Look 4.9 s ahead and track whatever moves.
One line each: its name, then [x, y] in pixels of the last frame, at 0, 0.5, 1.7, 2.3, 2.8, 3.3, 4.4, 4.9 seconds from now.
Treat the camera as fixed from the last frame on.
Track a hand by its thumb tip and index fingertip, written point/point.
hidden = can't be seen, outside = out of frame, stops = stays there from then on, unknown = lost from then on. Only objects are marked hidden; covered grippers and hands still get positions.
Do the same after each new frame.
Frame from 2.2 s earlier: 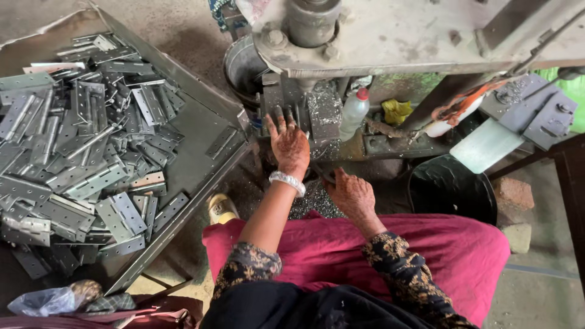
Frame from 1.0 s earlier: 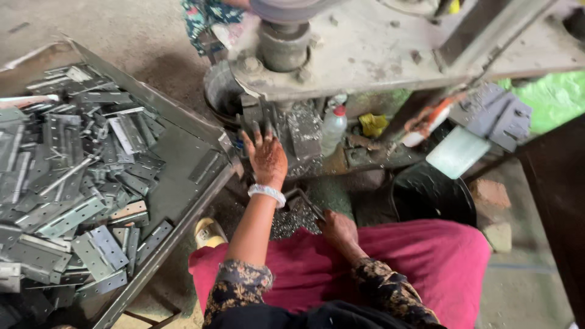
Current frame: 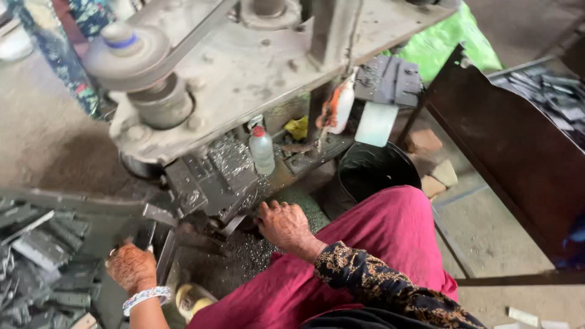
bent metal lever handle: [239, 220] [235, 220] [257, 215] [259, 215] [265, 216] [264, 216] [252, 206] [254, 207]
steel hinge: [119, 252] [98, 260] [197, 186] [194, 178] [190, 171] [186, 169] [206, 184] [199, 185]
left hand: [147, 244]/[131, 247] [115, 255]/[100, 254] [232, 200]/[214, 191] [229, 192]/[209, 187] [223, 188]/[212, 185] [215, 184]/[206, 180] [221, 191]/[214, 181] [233, 194]/[219, 193]
right hand: [256, 222]/[265, 206] [246, 228]/[249, 204] [264, 226]/[272, 212] [266, 227]/[274, 210] [275, 227]/[287, 220] [278, 227]/[287, 218] [257, 204]/[263, 191] [263, 212]/[267, 195]

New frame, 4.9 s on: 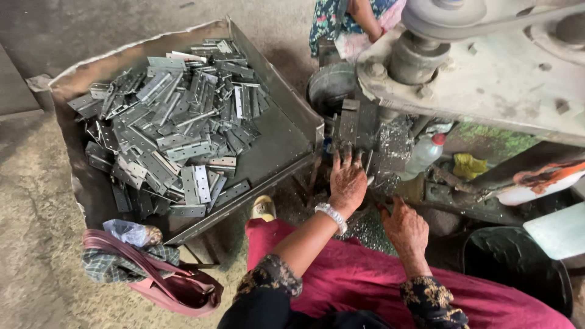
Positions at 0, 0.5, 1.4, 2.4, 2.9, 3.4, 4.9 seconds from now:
bent metal lever handle: [376, 200] [374, 215] [374, 224] [377, 227] [375, 200] [376, 198] [371, 216]
steel hinge: [355, 149] [355, 139] [355, 135] [356, 129] hidden hidden hidden
steel hinge: [196, 185] [196, 185] [196, 185] [196, 185] [196, 185] [196, 179] [357, 137]
left hand: [369, 177]/[358, 167] [367, 166]/[359, 158] [368, 155]/[366, 142] [359, 135]/[363, 122] [241, 178]/[243, 175] [225, 181]/[190, 176] [370, 163]/[358, 146]
right hand: [380, 210]/[394, 201] [371, 231]/[386, 230] [372, 234]/[386, 235] [373, 239]/[388, 237] [386, 203]/[397, 195] [386, 206]/[397, 203] [370, 231]/[385, 231]

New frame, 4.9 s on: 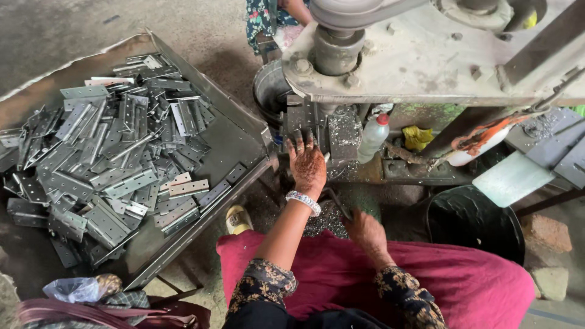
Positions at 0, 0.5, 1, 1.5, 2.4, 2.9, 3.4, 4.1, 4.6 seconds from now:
steel hinge: [306, 131] [306, 131] [304, 130] [303, 117] [318, 128] [310, 133] [306, 135] [304, 121] [304, 116]
left hand: [326, 154]/[311, 139] [320, 163]/[314, 149] [321, 152]/[316, 138] [317, 142]/[314, 135] [328, 148]/[328, 138] [329, 155]/[313, 141] [322, 159]/[315, 148] [321, 147]/[316, 140] [319, 142]/[314, 134]
right hand: [340, 219]/[354, 215] [341, 217]/[353, 218] [341, 217]/[356, 219] [342, 217]/[357, 218] [344, 206]/[352, 197] [340, 209]/[355, 203] [341, 218]/[356, 218] [344, 216]/[358, 218] [345, 216]/[358, 219]

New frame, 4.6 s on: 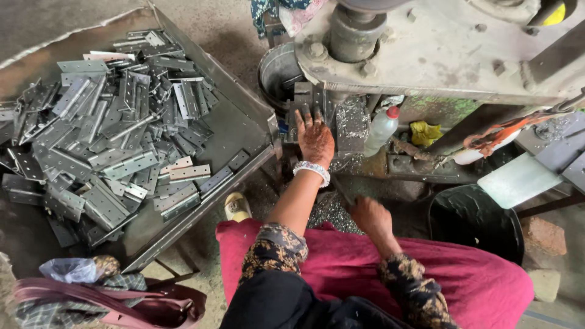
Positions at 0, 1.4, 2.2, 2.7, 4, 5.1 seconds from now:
steel hinge: hidden hidden hidden [195, 170] [312, 115] [313, 102]
left hand: [325, 131]/[320, 123] [207, 179]/[186, 185] [214, 166]/[214, 163] [201, 174]/[195, 164] [328, 140]/[320, 128] [327, 129]/[321, 120]
right hand: [347, 207]/[359, 211] [350, 195]/[362, 186] [350, 199]/[362, 194] [348, 205]/[359, 200] [347, 207]/[361, 207] [347, 217]/[357, 212]

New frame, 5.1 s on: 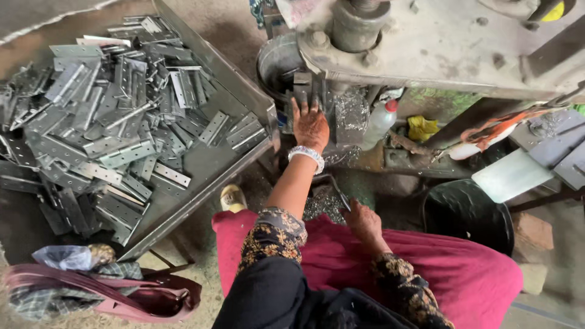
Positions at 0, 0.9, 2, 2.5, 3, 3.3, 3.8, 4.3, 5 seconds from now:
bent metal lever handle: [340, 195] [339, 176] [339, 194] [341, 196] [341, 166] [336, 165] [337, 161] [339, 178] [340, 197]
steel hinge: [312, 94] [313, 122] [313, 97] [316, 92] hidden hidden hidden hidden hidden
steel hinge: [214, 128] [214, 128] [214, 128] [214, 128] [214, 123] [219, 128] [221, 132] [312, 120] [313, 110]
left hand: [326, 121]/[320, 112] [329, 147]/[317, 140] [323, 126]/[318, 119] [327, 118]/[320, 105] [227, 124]/[217, 107] [228, 134]/[226, 131] [220, 133]/[217, 125] [329, 145]/[318, 131] [326, 131]/[320, 116]
right hand: [343, 209]/[354, 204] [349, 183]/[354, 180] [341, 203]/[351, 202] [342, 210]/[353, 207] [350, 167]/[360, 157] [346, 163]/[357, 159] [340, 165]/[354, 154] [341, 184]/[354, 173] [340, 206]/[352, 204]

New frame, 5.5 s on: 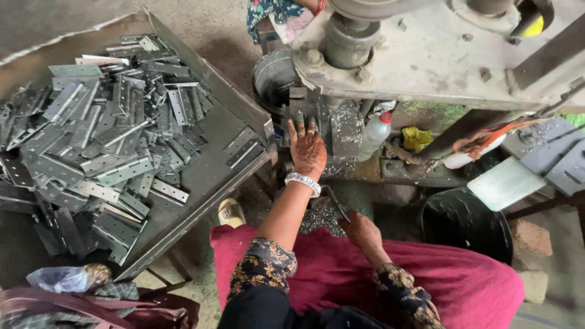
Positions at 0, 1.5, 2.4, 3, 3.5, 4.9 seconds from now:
bent metal lever handle: [336, 204] [338, 194] [339, 205] [339, 197] [337, 193] [339, 183]
steel hinge: [308, 115] [311, 126] [310, 120] [308, 109] [291, 138] [234, 140]
steel hinge: [243, 146] [243, 146] [243, 146] [243, 146] [243, 146] [312, 142]
left hand: [320, 139]/[315, 127] [328, 148]/[315, 133] [322, 145]/[317, 135] [320, 138]/[315, 129] [293, 142]/[288, 135] [327, 159]/[316, 152]
right hand: [340, 218]/[351, 216] [339, 207]/[353, 207] [336, 214]/[347, 212] [337, 214]/[351, 215] [345, 204]/[362, 190] [340, 184]/[352, 177]

